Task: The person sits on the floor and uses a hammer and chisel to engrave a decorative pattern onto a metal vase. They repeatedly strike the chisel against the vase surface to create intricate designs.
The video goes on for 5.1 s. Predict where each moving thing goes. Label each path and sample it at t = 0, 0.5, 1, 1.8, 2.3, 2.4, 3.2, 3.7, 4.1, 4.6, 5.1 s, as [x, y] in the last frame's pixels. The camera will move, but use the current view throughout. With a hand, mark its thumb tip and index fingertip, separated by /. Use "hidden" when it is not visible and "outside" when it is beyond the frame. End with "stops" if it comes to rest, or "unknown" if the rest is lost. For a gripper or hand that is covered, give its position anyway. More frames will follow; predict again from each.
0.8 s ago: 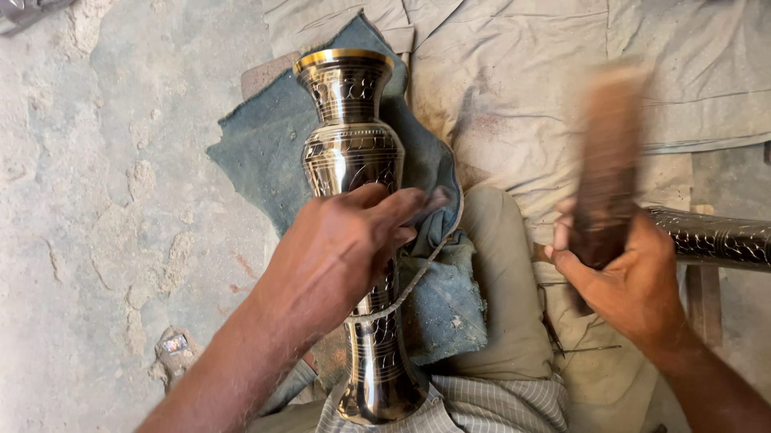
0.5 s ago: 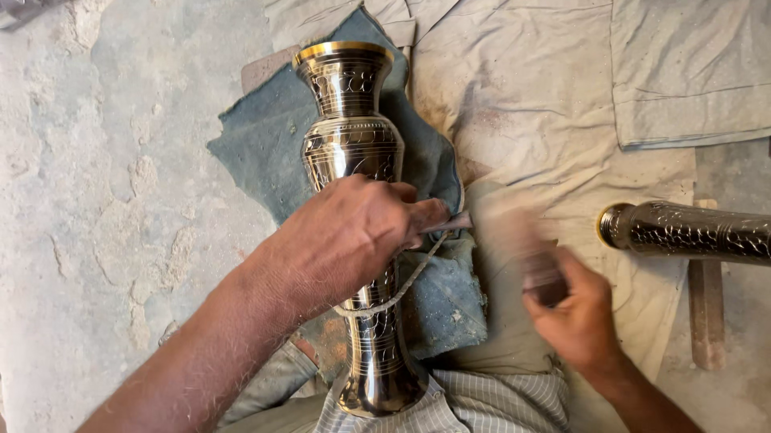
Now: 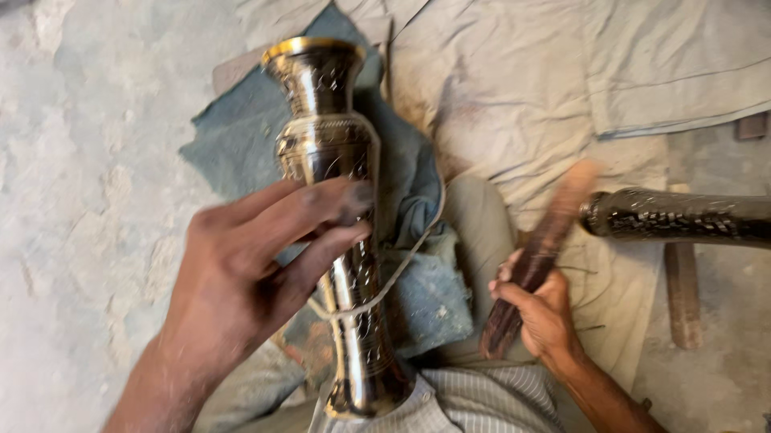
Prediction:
wooden mallet stick: [538, 256] [509, 266] [687, 159] [536, 246] [613, 124] [508, 140] [383, 145] [410, 168] [384, 82] [514, 191] [529, 237]
small metal chisel: [352, 207] [321, 229] [319, 227] [302, 206] [313, 191] [323, 191] [307, 213] [310, 230] [319, 227] [384, 202] [416, 220]
left hand: [369, 236]/[374, 202] [333, 254]/[326, 217] [341, 247]/[328, 226] [312, 231]/[304, 215] [343, 218]/[320, 184] [346, 217]/[323, 175] [336, 220]/[307, 204] [335, 223]/[309, 218] [341, 222]/[310, 196] [378, 229]/[380, 192] [389, 225]/[411, 208]
right hand: [496, 290]/[507, 265] [485, 285]/[492, 253] [614, 221]/[651, 160] [510, 267]/[512, 234] [557, 221]/[565, 179] [559, 186]/[559, 151] [481, 160]/[447, 97] [518, 170]/[496, 116] [521, 167]/[518, 125] [553, 229]/[559, 198] [522, 283]/[528, 263]

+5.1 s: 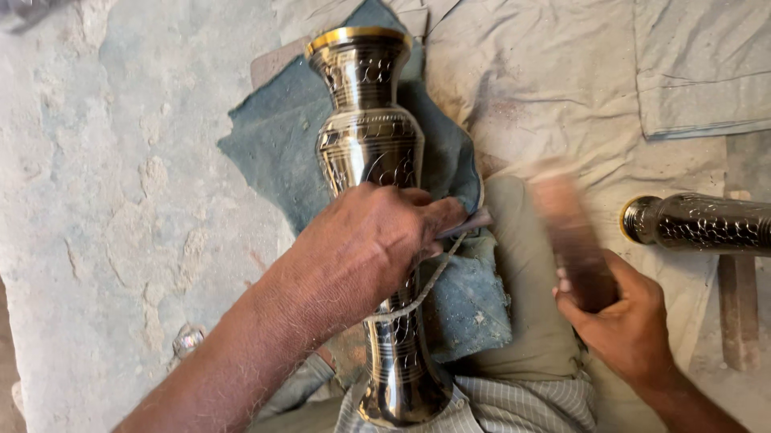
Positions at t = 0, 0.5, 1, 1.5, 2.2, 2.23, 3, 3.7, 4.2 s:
wooden mallet stick: [576, 247] [616, 279] [686, 179] [640, 113] [597, 62] [600, 65] [615, 149] [624, 201] [760, 247]
small metal chisel: [464, 225] [467, 223] [395, 196] [406, 194] [368, 207] [364, 209] [391, 204] [418, 198] [448, 212]
left hand: [435, 230]/[459, 213] [437, 241]/[451, 220] [403, 232]/[392, 178] [405, 227]/[403, 178] [389, 234]/[360, 199] [388, 233]/[357, 202] [368, 236]/[345, 242] [413, 240]/[417, 188] [417, 244]/[438, 202]
right hand: [566, 295]/[573, 274] [553, 303]/[568, 291] [603, 270]/[618, 244] [577, 186]/[587, 140] [576, 149]/[564, 88] [585, 151]/[564, 89] unknown

